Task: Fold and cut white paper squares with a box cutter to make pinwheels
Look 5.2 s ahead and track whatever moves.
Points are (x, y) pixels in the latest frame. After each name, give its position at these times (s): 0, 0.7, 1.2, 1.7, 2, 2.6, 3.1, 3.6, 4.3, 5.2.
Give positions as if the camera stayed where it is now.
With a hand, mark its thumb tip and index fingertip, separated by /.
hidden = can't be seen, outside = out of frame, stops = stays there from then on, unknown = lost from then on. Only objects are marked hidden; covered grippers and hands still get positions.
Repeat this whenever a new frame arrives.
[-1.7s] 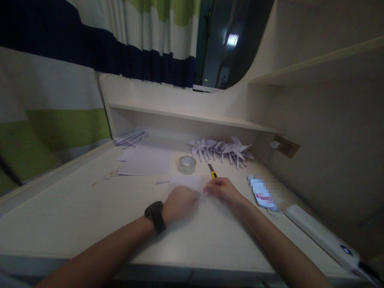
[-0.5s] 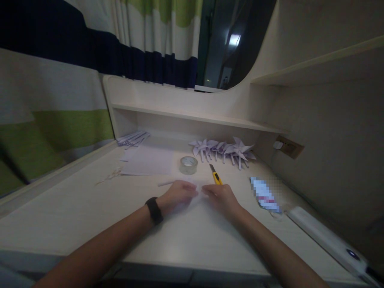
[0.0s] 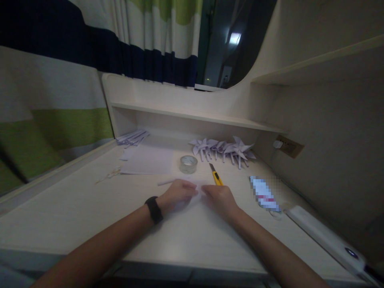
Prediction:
left hand: (200, 194)/(198, 195) (198, 194)/(193, 198) (198, 191)/(199, 191) (197, 190)/(197, 184) (197, 190)/(196, 187) (198, 189)/(199, 191) (199, 190)/(200, 193) (198, 190)/(198, 197) (200, 187)/(207, 181) (198, 189)/(198, 192)
right hand: (207, 193)/(203, 194) (205, 197)/(204, 199) (206, 197)/(204, 197) (199, 192)/(201, 185) (197, 195)/(199, 186) (199, 196)/(202, 188) (199, 194)/(203, 189) (202, 194)/(202, 190) (209, 205)/(206, 200) (209, 209)/(204, 204)

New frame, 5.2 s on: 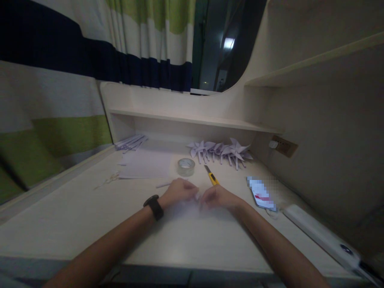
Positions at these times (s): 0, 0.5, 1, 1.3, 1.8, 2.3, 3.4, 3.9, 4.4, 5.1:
white paper square: (191, 203) (189, 205) (189, 206) (192, 203) (192, 199) (193, 195) (195, 194) (192, 191) (190, 193) (194, 202)
left hand: (195, 191)/(196, 194) (195, 198)/(197, 186) (196, 198)/(196, 188) (197, 198)/(195, 186) (196, 196)/(195, 182) (196, 193)/(195, 183) (196, 195)/(197, 184) (189, 190)/(190, 181) (188, 190)/(190, 183) (186, 176)/(185, 175)
right hand: (206, 210)/(201, 206) (202, 206)/(201, 200) (201, 207)/(201, 200) (199, 203)/(201, 193) (200, 202)/(200, 192) (200, 198)/(199, 188) (196, 195)/(201, 189) (204, 187)/(203, 185) (198, 196)/(196, 191) (208, 200)/(204, 184)

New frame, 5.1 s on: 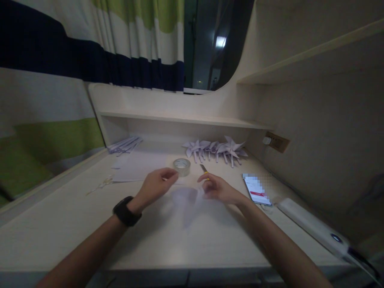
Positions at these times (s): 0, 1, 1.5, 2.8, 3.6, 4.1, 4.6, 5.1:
white paper square: (190, 202) (191, 189) (192, 198) (193, 210) (190, 211) (190, 209) (189, 213) (185, 216)
left hand: (181, 177)/(180, 175) (185, 188)/(189, 177) (186, 188)/(192, 183) (187, 195)/(187, 199) unknown
right hand: (203, 199)/(199, 184) (198, 189)/(198, 176) (200, 184)/(198, 183) (198, 186)/(198, 187) (195, 196)/(193, 189) (198, 192)/(200, 191) (200, 194)/(201, 190) (199, 202)/(198, 198)

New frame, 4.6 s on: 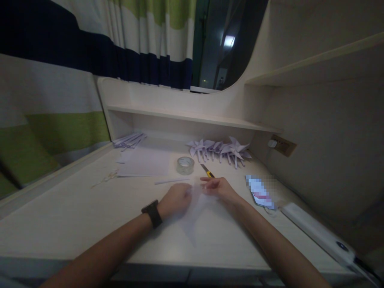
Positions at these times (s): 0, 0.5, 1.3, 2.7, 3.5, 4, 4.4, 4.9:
white paper square: (192, 211) (188, 215) (187, 216) (184, 209) (182, 209) (184, 207) (186, 206) (186, 205)
left hand: (189, 195)/(193, 195) (194, 190)/(193, 185) unknown
right hand: (204, 193)/(205, 189) (202, 202)/(202, 197) (204, 201)/(201, 198) (202, 191)/(197, 195) (204, 195)/(196, 195) (200, 198)/(193, 196) stops

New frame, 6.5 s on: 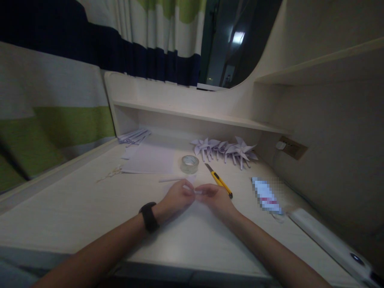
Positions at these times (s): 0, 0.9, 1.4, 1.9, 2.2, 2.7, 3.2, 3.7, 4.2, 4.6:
white paper square: (193, 197) (184, 202) (194, 207) (196, 198) (197, 197) (196, 199) (195, 207) (193, 213) (191, 208) (190, 208)
left hand: (199, 198)/(194, 191) (184, 180)/(180, 187) (190, 202)/(194, 200) (194, 192)/(197, 192) (195, 194)/(199, 187) (193, 190)/(190, 180) (192, 191)/(194, 191) (193, 192)/(193, 193) (196, 193)/(195, 199) (198, 192)/(196, 194)
right hand: (196, 199)/(196, 190) (208, 201)/(205, 188) (209, 201)/(204, 190) (206, 194)/(210, 182) (203, 191)/(206, 186) (204, 189)/(205, 189) (203, 191)/(203, 192) (203, 190)/(203, 192) (203, 189)/(203, 191) (204, 187)/(205, 189)

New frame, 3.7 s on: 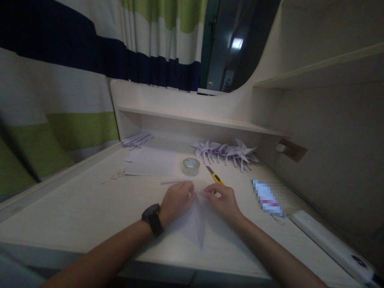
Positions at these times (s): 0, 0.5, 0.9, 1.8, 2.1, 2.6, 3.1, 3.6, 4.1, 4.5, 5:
white paper square: (194, 214) (192, 210) (191, 209) (192, 210) (191, 207) (193, 195) (194, 193) (194, 195) stops
left hand: (194, 194)/(194, 195) (197, 195)/(197, 201) (199, 193)/(197, 195) (198, 195)/(197, 199) (197, 194)/(197, 200) (200, 193)/(200, 194) (199, 195)/(200, 194) stops

